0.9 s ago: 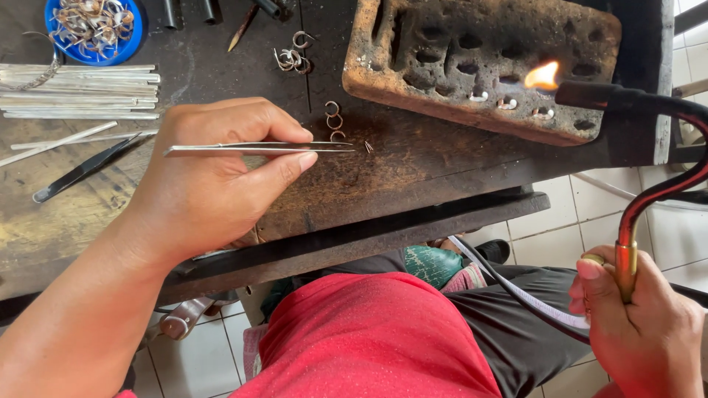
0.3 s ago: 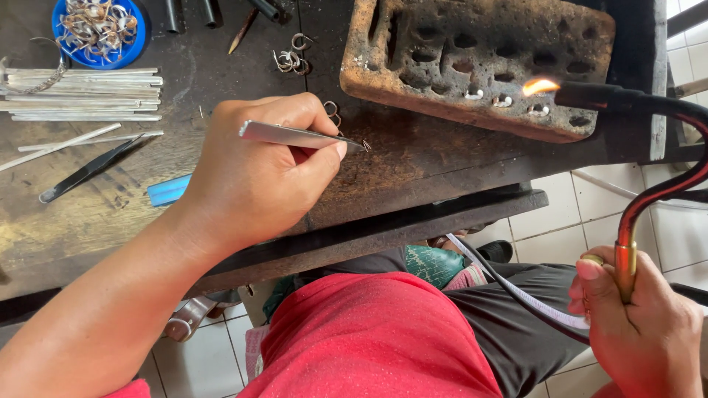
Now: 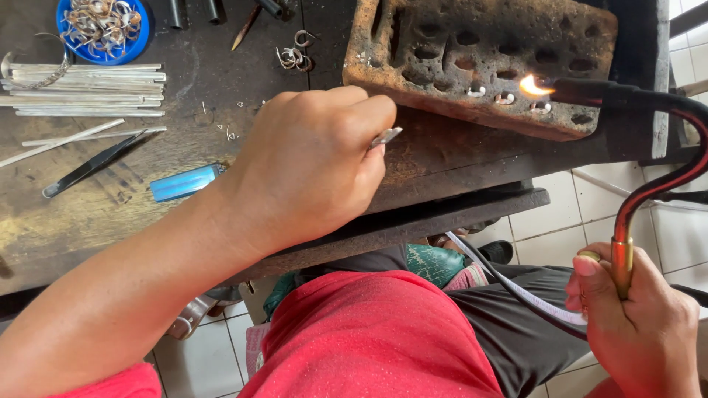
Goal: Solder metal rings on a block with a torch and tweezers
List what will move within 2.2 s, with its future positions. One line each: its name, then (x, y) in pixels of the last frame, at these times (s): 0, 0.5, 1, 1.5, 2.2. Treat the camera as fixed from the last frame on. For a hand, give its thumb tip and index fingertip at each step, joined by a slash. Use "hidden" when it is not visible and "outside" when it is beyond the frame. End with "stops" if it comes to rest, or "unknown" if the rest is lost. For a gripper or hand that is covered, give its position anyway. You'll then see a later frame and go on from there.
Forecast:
silver metal tweezers: (384, 138) (311, 140) (350, 160) (334, 152) (327, 84)
left hand: (368, 147)/(359, 146) (328, 147)/(335, 149) (389, 163)/(384, 161) (359, 154)/(359, 167) (354, 114)/(346, 130)

